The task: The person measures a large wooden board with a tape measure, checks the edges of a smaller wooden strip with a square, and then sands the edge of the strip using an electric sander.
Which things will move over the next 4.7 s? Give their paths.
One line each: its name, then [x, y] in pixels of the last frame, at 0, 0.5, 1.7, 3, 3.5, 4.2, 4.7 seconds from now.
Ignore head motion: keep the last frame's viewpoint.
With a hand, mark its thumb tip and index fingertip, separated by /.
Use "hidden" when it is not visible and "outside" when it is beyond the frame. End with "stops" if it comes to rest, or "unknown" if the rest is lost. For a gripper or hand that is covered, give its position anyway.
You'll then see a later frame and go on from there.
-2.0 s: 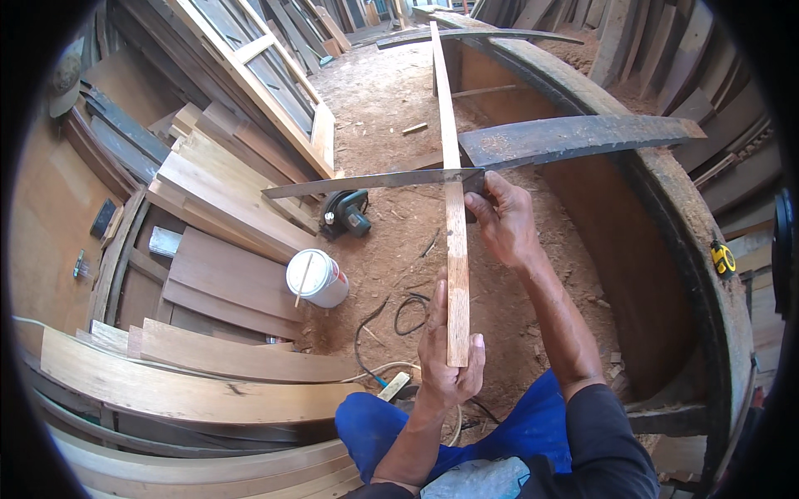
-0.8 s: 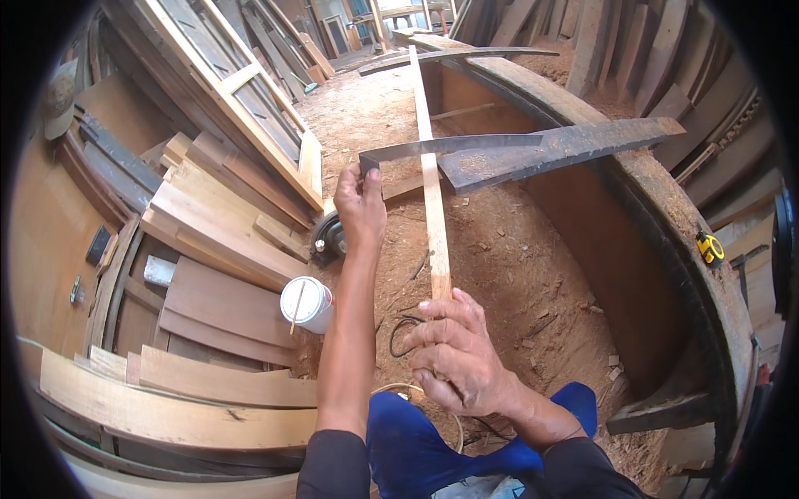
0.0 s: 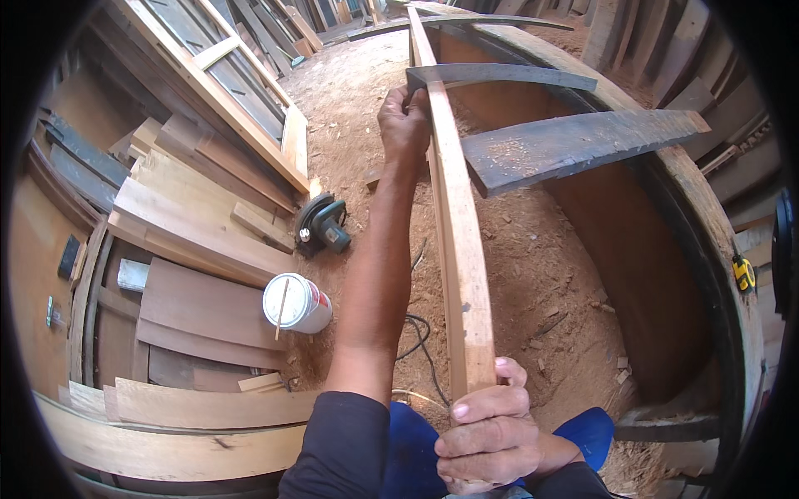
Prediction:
long light wooden board: [452, 181] [439, 224] [469, 186] [512, 233] [457, 178] [456, 203] [501, 253]
metal try square with dark handle: [472, 74] [276, 137] [717, 182] [709, 206] stops
left hand: [424, 89]/[425, 88] [277, 196]/[279, 196] [474, 341]/[510, 251] [501, 456]/[517, 390] [519, 453]/[519, 410] [423, 393]/[432, 284] [469, 429]/[498, 376]
right hand: [437, 470]/[438, 472] [452, 470]/[458, 456] [704, 201]/[709, 206] [519, 407]/[533, 329] [449, 410]/[470, 354] [471, 417]/[487, 356] [494, 361]/[496, 337]

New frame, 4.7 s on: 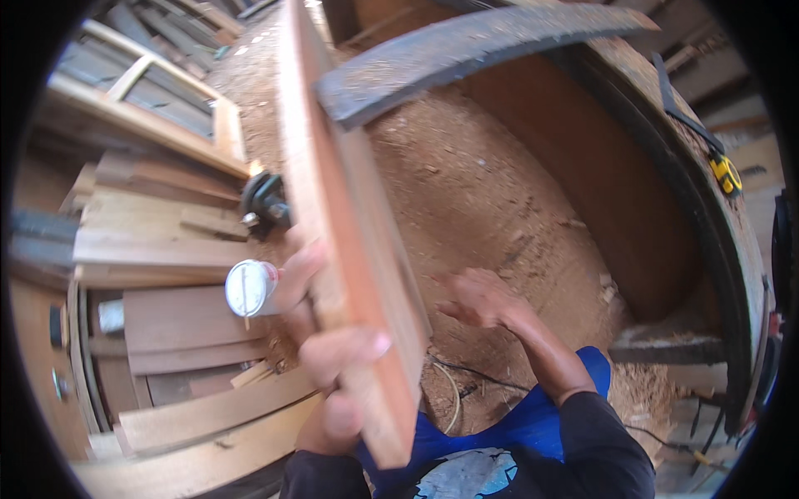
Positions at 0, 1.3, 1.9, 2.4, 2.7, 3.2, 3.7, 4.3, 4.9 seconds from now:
long light wooden board: [340, 200] [325, 121] [320, 121] [316, 99] [318, 120] [305, 93] [302, 99] [298, 78] [298, 78]
red electric planer: hidden hidden hidden hidden hidden outside [207, 389] [135, 75] hidden
left hand: [337, 412]/[376, 344] [332, 350]/[338, 358] [352, 353]/[363, 376] [399, 429]/[398, 376] [394, 413]/[397, 362] [403, 429]/[421, 402] [409, 430]/[423, 419] [417, 442]/[431, 409] [335, 424]/[329, 398]

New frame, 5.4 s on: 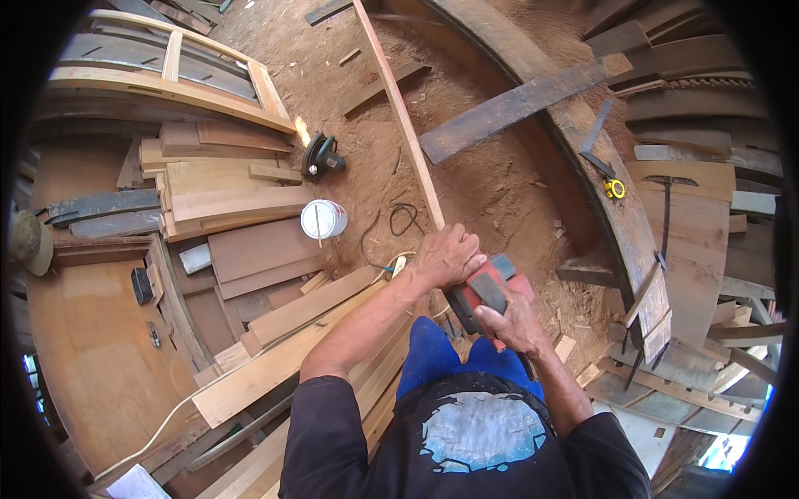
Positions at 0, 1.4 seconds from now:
red electric planer: [484, 289] [454, 259]
left hand: [479, 260]/[470, 248] [494, 359]/[499, 352]
right hand: [482, 310]/[483, 293] [455, 281]/[462, 274]

